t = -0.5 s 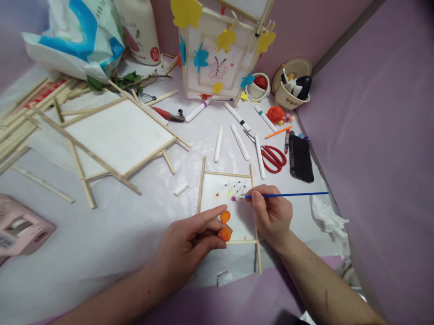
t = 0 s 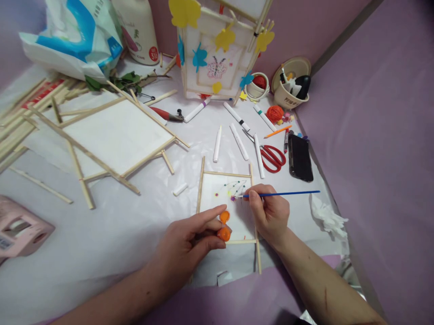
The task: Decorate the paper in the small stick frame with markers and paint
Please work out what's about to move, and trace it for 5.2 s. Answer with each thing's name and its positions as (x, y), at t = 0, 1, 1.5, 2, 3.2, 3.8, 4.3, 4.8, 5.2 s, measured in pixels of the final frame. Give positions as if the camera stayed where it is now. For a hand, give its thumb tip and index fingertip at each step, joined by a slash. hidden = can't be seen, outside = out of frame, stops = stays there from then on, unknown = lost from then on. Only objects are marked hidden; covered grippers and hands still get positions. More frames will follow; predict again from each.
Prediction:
blue paintbrush: (279, 194) (302, 207) (312, 250) (324, 232) (278, 198) (315, 218) (316, 193) (349, 281) (329, 280)
right hand: (251, 193)/(247, 198) (264, 199)/(258, 203) (261, 239)/(251, 241) (267, 210)/(262, 213) (251, 195)/(248, 202) (268, 203)/(264, 206) (289, 188)/(282, 184) (284, 252)/(276, 249) (268, 250)/(262, 248)

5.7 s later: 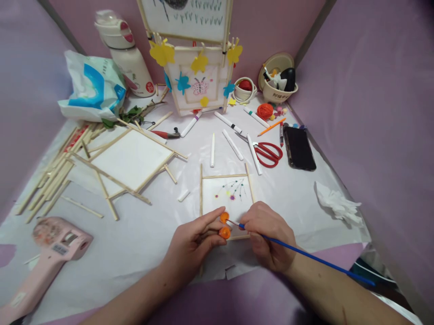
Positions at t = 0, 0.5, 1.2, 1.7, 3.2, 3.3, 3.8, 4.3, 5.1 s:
blue paintbrush: (300, 252) (321, 257) (279, 199) (272, 199) stops
right hand: (251, 235)/(241, 235) (267, 239)/(256, 237) (252, 196)/(245, 199) (248, 196)/(242, 199) (247, 196)/(242, 200) (247, 196)/(241, 201) (248, 196)/(242, 201) stops

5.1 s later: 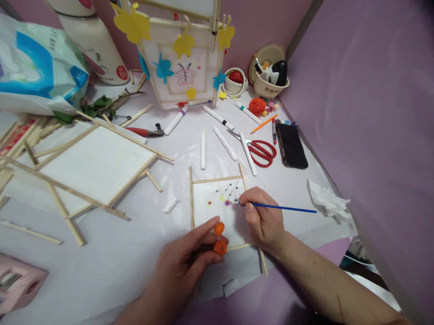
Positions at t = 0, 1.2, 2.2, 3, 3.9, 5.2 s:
blue paintbrush: (275, 207) (325, 243) (328, 254) (277, 205) (278, 207) (275, 209)
right hand: (248, 205)/(240, 208) (268, 224)/(261, 218) (276, 235)/(266, 238) (251, 203)/(242, 209) stops

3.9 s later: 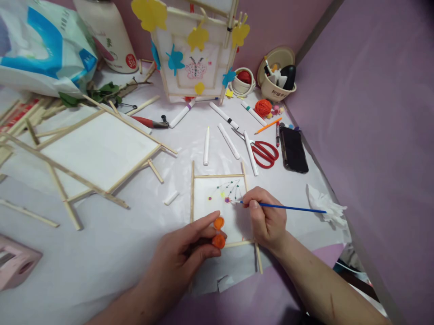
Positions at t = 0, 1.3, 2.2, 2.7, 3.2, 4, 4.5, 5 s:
blue paintbrush: (279, 207) (276, 208) (277, 208) (277, 208) (276, 209) (315, 268) (315, 264) (271, 172)
right hand: (252, 202)/(244, 207) (250, 203)/(243, 208) (250, 204)/(243, 208) (251, 204)/(244, 210) (250, 205)/(243, 210) (263, 251)/(255, 254) (265, 248)/(257, 251) (247, 180)/(244, 182)

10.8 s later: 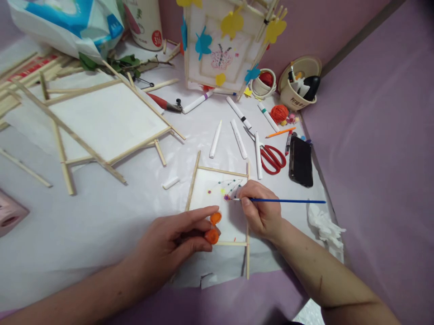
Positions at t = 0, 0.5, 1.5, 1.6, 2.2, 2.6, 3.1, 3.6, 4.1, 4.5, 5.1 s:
blue paintbrush: (277, 200) (273, 201) (330, 269) (313, 278) (310, 280) (291, 206) (278, 209) stops
right hand: (244, 200)/(239, 205) (243, 200)/(238, 205) (263, 241)/(261, 241) (248, 246)/(244, 249) (248, 249)/(242, 251) (254, 203)/(249, 206) (245, 204)/(241, 207) stops

